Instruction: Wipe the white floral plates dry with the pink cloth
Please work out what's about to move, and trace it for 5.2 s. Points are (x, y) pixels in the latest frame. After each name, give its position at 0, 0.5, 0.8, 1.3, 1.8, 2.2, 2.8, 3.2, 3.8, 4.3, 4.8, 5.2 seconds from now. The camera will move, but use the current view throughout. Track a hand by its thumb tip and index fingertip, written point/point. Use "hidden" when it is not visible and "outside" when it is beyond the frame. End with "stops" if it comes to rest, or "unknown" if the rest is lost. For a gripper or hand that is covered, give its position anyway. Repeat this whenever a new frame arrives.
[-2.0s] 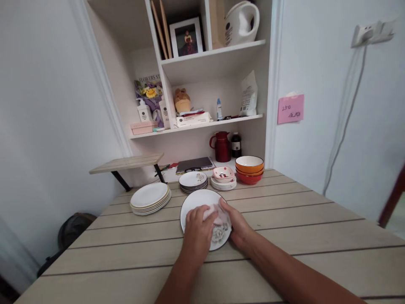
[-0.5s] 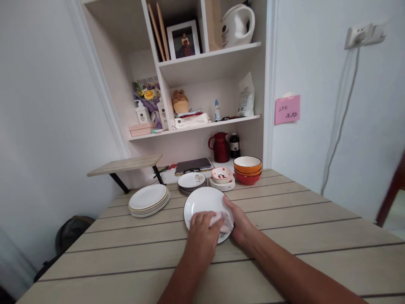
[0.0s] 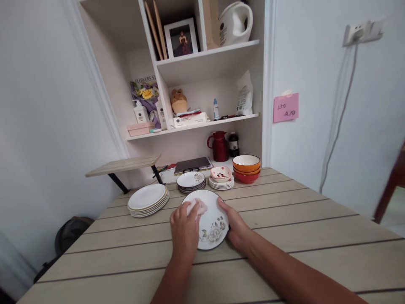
pink cloth: (197, 208) (217, 217) (201, 208) (206, 212) (211, 212) (194, 207) (200, 209) (193, 207) (199, 208) stops
left hand: (196, 217)/(200, 205) (211, 228)/(220, 214) (198, 217)/(203, 205) (201, 223)/(209, 210) (205, 224)/(213, 209) (192, 216)/(195, 204) (194, 221)/(201, 206) (192, 217)/(194, 204) (193, 222)/(200, 207) stops

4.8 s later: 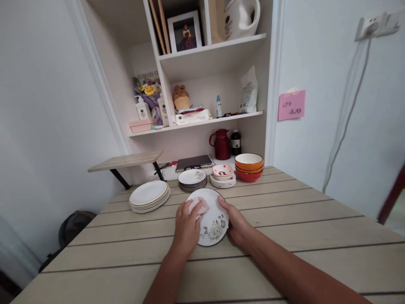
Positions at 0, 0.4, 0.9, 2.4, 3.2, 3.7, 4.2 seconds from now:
white floral plate: (206, 217) (208, 214) (207, 215) (211, 210) (208, 212) (207, 214) (206, 215)
pink cloth: (199, 206) (198, 206) (221, 216) (209, 206) (198, 204) (220, 214) (196, 203)
left hand: (196, 218)/(201, 205) (194, 215)/(200, 203) (214, 227)/(225, 214) (205, 221)/(210, 210) (196, 216)/(198, 205) (216, 226)/(223, 215) (192, 216)/(196, 204)
right hand: (216, 198)/(208, 203) (219, 197)/(209, 202) (219, 196)/(209, 203) (223, 193)/(213, 199) (220, 195)/(212, 200) stops

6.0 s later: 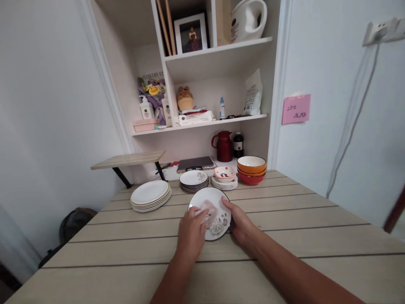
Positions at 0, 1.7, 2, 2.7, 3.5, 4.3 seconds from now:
pink cloth: (208, 212) (202, 213) (199, 213) (203, 213) (202, 214) (200, 214)
left hand: (204, 225)/(209, 212) (200, 225)/(203, 214) (198, 222)/(198, 214) (200, 225)/(205, 213) (202, 226)/(203, 215) (198, 224)/(199, 213)

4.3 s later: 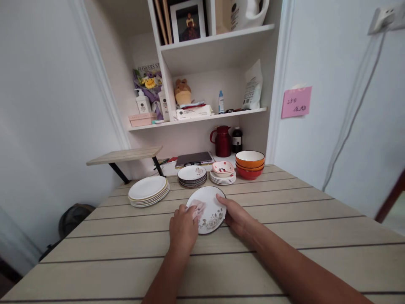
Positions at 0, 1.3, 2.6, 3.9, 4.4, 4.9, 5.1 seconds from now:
pink cloth: (197, 209) (198, 209) (199, 209) (198, 208) (200, 208) (218, 215) (217, 215)
left hand: (196, 218)/(197, 208) (198, 218)/(199, 208) (198, 218)/(199, 209) (197, 218)/(198, 208) (198, 219)/(201, 208) (213, 229)/(223, 211) (207, 228)/(216, 208)

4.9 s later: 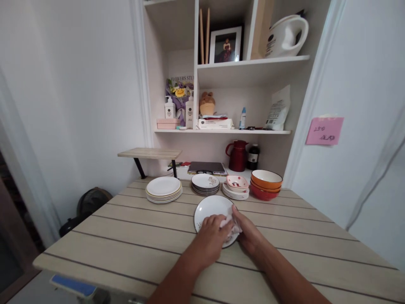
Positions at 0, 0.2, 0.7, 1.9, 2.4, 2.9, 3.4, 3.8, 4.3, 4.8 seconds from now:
white floral plate: (216, 221) (217, 220) (216, 232) (218, 216) (219, 214) (218, 216) stops
pink cloth: (230, 225) (229, 225) (220, 214) (211, 213) (222, 221) (210, 215) (211, 215) (205, 214) (221, 218) (212, 216)
left hand: (223, 239)/(236, 223) (218, 236)/(229, 219) (215, 221)/(220, 213) (210, 224)/(211, 215) (218, 231)/(221, 222) (208, 225)/(206, 218) (212, 225)/(210, 217) (204, 221)/(201, 215) (219, 229)/(219, 218) (212, 224)/(210, 218)

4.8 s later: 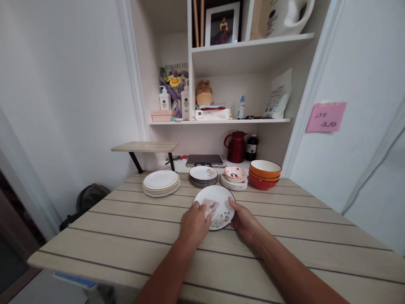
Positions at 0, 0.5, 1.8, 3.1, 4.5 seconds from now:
white floral plate: (214, 208) (211, 216) (214, 206) (212, 211) (213, 212)
pink cloth: (209, 207) (207, 200) (211, 207) (216, 206) (220, 212)
left hand: (209, 216)/(208, 210) (205, 209)/(204, 197) (210, 216)/(208, 207) (211, 216)/(211, 206) (216, 221)/(217, 211)

